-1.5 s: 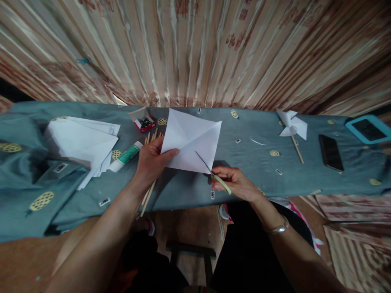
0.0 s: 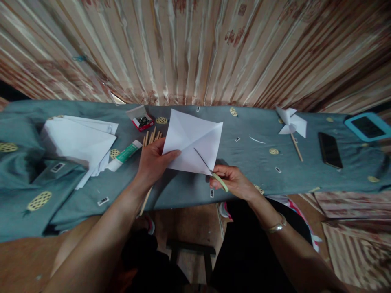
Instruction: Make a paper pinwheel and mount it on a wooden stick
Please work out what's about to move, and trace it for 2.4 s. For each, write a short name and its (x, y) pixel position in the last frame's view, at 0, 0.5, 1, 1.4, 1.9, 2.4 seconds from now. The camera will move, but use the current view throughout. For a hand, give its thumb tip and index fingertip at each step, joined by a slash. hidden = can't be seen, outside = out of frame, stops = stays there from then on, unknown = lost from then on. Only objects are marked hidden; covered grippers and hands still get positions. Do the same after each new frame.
creased white paper square: (192, 143) (191, 143) (192, 144) (192, 145) (192, 145) (179, 142)
scissors with pale green handles: (211, 172) (212, 172) (212, 172) (212, 173) (211, 173) (244, 156)
left hand: (182, 152)/(179, 142) (182, 152)/(179, 143) (183, 152)/(179, 143) (183, 152)/(179, 143) (183, 153)/(178, 143) (171, 151)/(166, 142)
right hand: (210, 185)/(206, 178) (209, 185)/(208, 180) (209, 186)/(207, 179) (208, 186)/(206, 180) (208, 187)/(205, 179) (236, 169)/(231, 159)

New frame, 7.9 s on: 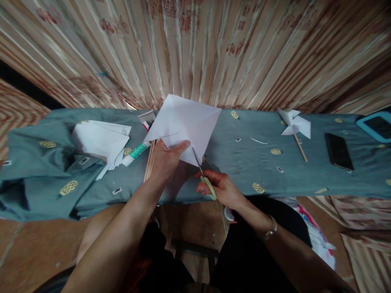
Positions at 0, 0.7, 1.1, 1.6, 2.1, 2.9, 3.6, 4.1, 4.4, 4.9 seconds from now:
creased white paper square: hidden (185, 131) (189, 133) (189, 134) (191, 137) stops

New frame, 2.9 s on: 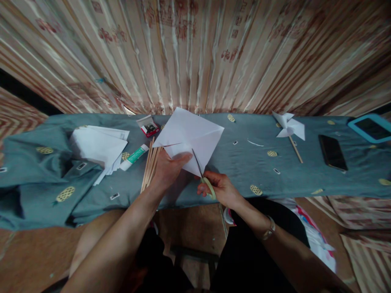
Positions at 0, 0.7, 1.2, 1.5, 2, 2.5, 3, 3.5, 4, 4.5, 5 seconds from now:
creased white paper square: (189, 142) (191, 143) (192, 144) (192, 145) (190, 142) (187, 150) (208, 170) (207, 143) (180, 130) stops
scissors with pale green handles: (203, 177) (204, 176) (204, 177) (204, 177) (203, 179) (242, 155) (233, 152) (240, 146) (213, 166) (205, 177) (204, 177)
left hand: (193, 154)/(187, 150) (194, 156)/(188, 148) (195, 157)/(190, 150) (195, 157)/(190, 150) (192, 154)/(185, 148) (186, 163)/(181, 156) (200, 179)/(200, 173) (205, 161)/(203, 161) (188, 144)/(180, 136) (187, 143)/(180, 134) (189, 145)/(179, 131)
right hand: (194, 187)/(196, 184) (195, 185)/(197, 186) (194, 187)/(197, 186) (194, 187)/(198, 186) (195, 189)/(196, 186) (232, 163)/(229, 159) (221, 164)/(223, 155) (225, 147)/(232, 149) (208, 169)/(202, 169) (199, 185)/(194, 186) (198, 185)/(194, 186)

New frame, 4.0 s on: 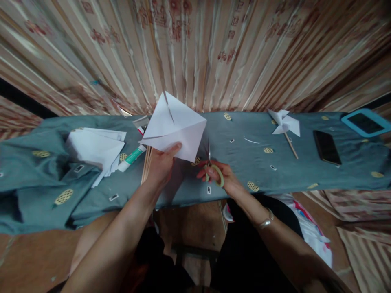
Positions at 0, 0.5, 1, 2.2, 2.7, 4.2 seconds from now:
creased white paper square: (176, 130) (176, 129) (178, 130) (176, 129) (181, 132) (186, 137)
scissors with pale green handles: (210, 164) (203, 175) stops
left hand: (184, 144)/(176, 136) (183, 143)/(177, 134) (185, 144)/(176, 131) (184, 146)/(179, 141) (188, 149)/(180, 138) (193, 154)/(186, 148)
right hand: (205, 168)/(199, 168) (196, 184)/(192, 184) (195, 183)/(192, 185) (192, 188)/(193, 181) (192, 189)/(193, 181) (192, 185)/(195, 182)

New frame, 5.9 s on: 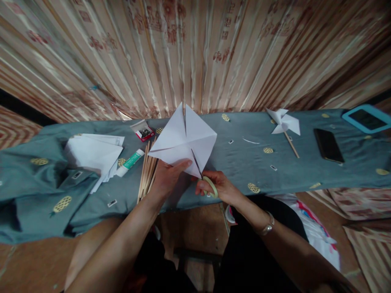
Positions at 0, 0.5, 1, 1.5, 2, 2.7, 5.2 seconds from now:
creased white paper square: (186, 142) (182, 139) (188, 144) (189, 144) (188, 142) (187, 145) (173, 138)
left hand: (193, 161)/(187, 156) (190, 157)/(183, 148) (193, 161)/(188, 153) (193, 162)/(189, 157) (193, 161)/(188, 155) (192, 160)/(187, 154) (182, 152)/(171, 141)
right hand: (194, 186)/(195, 187) (195, 187)/(191, 182) (195, 188)/(197, 180) (193, 187)/(194, 179) (192, 186)/(192, 177) (192, 187)/(192, 179) (196, 195)/(196, 192)

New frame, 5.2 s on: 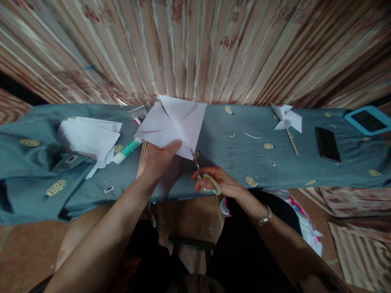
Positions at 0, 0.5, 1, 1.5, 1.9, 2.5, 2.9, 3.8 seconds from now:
creased white paper square: (174, 126) (176, 127) (177, 127) (175, 128) (175, 127) (177, 129) (180, 131) (183, 134)
left hand: (182, 141)/(172, 129) (186, 142)/(175, 127) (186, 143)/(175, 129) (184, 141)/(174, 129) (183, 141)/(173, 127) (185, 143)/(176, 131) (188, 145)/(179, 130) (189, 148)/(181, 140)

